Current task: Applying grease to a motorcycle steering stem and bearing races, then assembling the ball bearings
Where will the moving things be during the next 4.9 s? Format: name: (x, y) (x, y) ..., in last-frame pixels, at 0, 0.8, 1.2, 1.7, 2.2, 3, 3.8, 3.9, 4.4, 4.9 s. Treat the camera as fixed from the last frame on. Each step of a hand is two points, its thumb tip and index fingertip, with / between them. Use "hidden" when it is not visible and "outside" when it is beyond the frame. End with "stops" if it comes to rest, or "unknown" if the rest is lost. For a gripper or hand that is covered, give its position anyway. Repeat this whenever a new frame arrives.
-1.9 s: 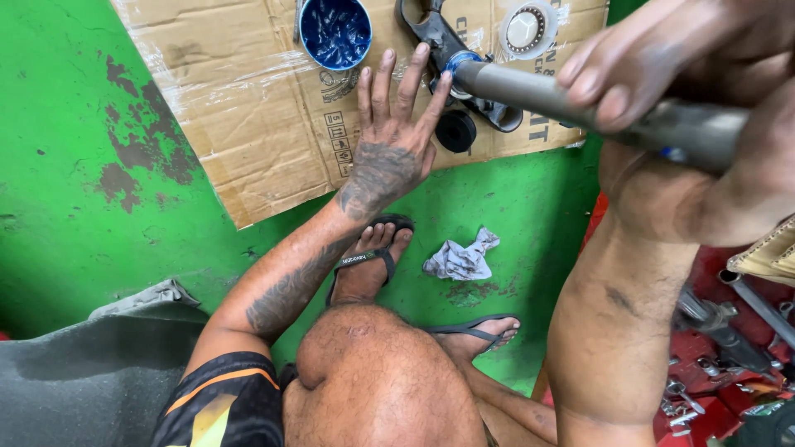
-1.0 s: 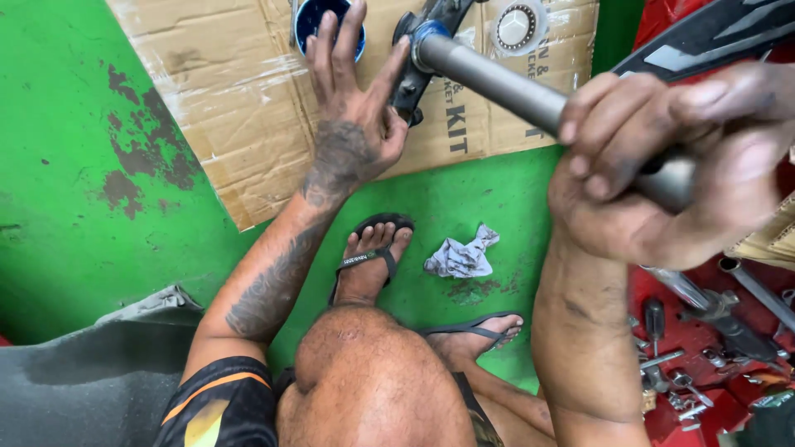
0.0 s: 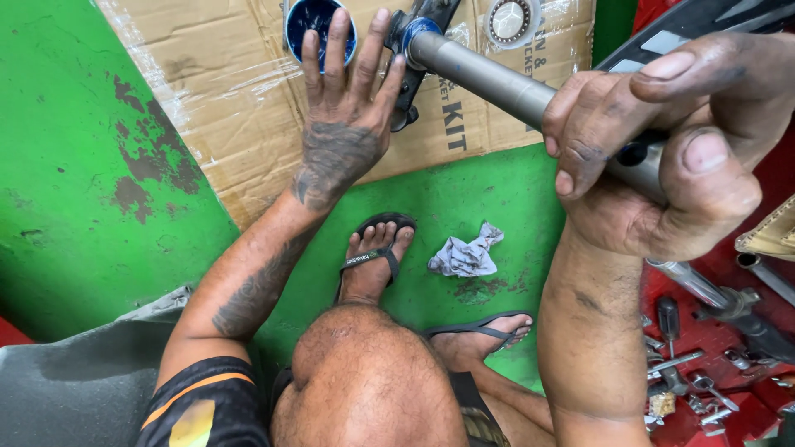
metal steering stem with black yoke: (503, 87) (497, 87) (499, 88) (500, 88) (478, 101) (527, 150) (549, 139) (549, 134) (557, 121) (562, 116)
left hand: (392, 78)/(401, 59) (368, 90)/(402, 46) (380, 96)/(400, 43) (381, 87)/(399, 49) (324, 99)/(328, 45) (342, 74)/(337, 59) (445, 119)/(477, 79) (441, 117)/(477, 78) (452, 113)/(455, 102) (446, 121)/(477, 76)
right hand: (689, 135)/(656, 81) (677, 131)/(654, 79) (676, 132)/(652, 82) (678, 132)/(647, 83) (638, 187)/(577, 187) (727, 200)/(683, 161) (749, 165)/(644, 128) (766, 164)/(644, 133) (789, 126)/(676, 91) (789, 115)/(680, 70)

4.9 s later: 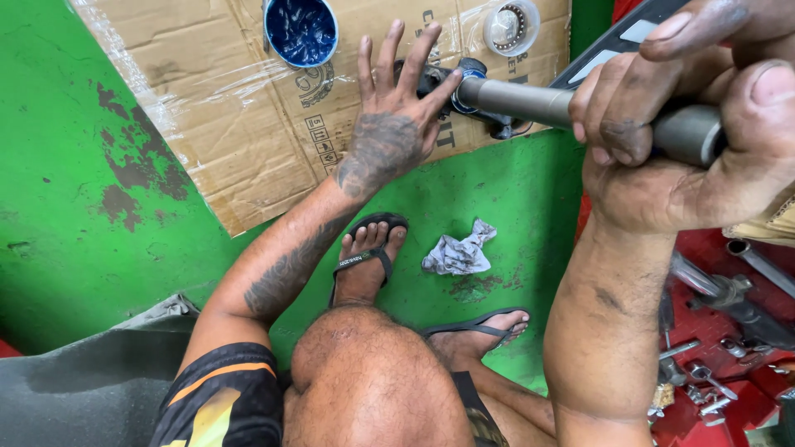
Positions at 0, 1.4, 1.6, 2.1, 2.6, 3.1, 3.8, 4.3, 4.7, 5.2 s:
metal steering stem with black yoke: (540, 103) (546, 103) (546, 104) (551, 105) (559, 105) (561, 102) (545, 158) (536, 170) (531, 157) (524, 143)
small clear plastic cup: (511, 26) (511, 26) (511, 26) (511, 26) (511, 26) (511, 26) (511, 26) (517, 47) (486, 107) (438, 199)
caged ball bearing ring: (507, 26) (507, 26) (507, 26) (507, 26) (507, 26) (507, 26) (507, 26) (512, 47) hidden hidden
left hand: (434, 119)/(462, 72) (434, 154)/(454, 83) (447, 165)/(459, 85) (439, 154)/(455, 86) (435, 121)/(456, 84) (434, 156)/(459, 101) (431, 131)/(455, 57) (504, 15)/(579, 13) (488, 16)/(566, 16) (419, 200)/(439, 106)
right hand: (759, 91)/(654, 53) (776, 78)/(638, 90) (776, 78)/(659, 43) (779, 70)/(645, 55) (773, 63)/(676, 124) (781, 56)/(674, 88) (736, 182)/(645, 124) (772, 219)/(696, 151) (645, 195)/(615, 163) (473, 157)/(440, 134)

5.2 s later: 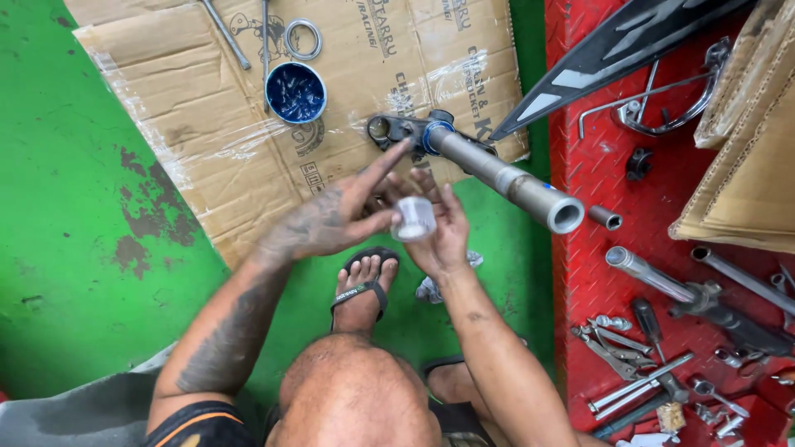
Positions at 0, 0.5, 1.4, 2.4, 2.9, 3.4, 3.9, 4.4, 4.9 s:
small clear plastic cup: (414, 219) (412, 221) (405, 73) stops
caged ball bearing ring: hidden hidden (403, 233) (471, 242) (470, 255) (479, 257) (477, 246) (465, 261) (465, 261)
left hand: (398, 223)/(408, 142) (399, 224)/(388, 144) (315, 127)/(310, 107) (424, 248)/(449, 221) (415, 248)/(456, 228) (393, 266)/(455, 265) (401, 267)/(448, 260) (402, 271)/(444, 257) (415, 261)/(462, 245)
right hand: (446, 186)/(416, 168) (424, 193)/(409, 186) (417, 236)/(415, 230) (475, 247)/(482, 239) (481, 251)/(476, 238) (491, 252)/(481, 243) (493, 240)/(485, 239) (477, 249)/(470, 243) (477, 248)/(470, 242)

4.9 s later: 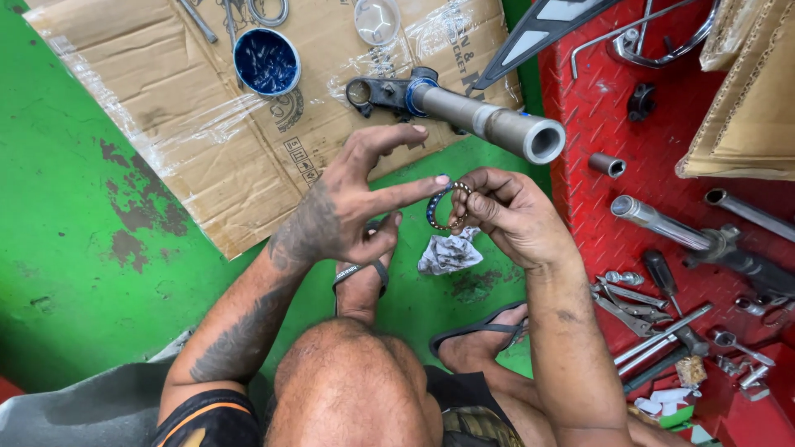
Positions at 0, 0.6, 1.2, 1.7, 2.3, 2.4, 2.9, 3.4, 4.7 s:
caged ball bearing ring: (451, 206) (457, 182) (459, 175) (453, 174) (428, 179) (430, 183) (449, 188) (450, 182) (446, 200)
left hand: (400, 212)/(445, 188) (398, 214)/(439, 193) (394, 203)/(441, 188) (398, 201)/(432, 182) (431, 204)/(428, 153) (430, 206)/(433, 155) (420, 220)/(431, 175) (306, 126)/(294, 97) (380, 213)/(412, 200)
right hand: (469, 199)/(461, 193) (478, 182)/(467, 181) (481, 179)/(471, 177) (473, 187)/(467, 181) (436, 203)/(442, 187) (439, 205)/(439, 190) (474, 188)/(463, 192) (474, 189)/(463, 189) (467, 203)/(460, 200)

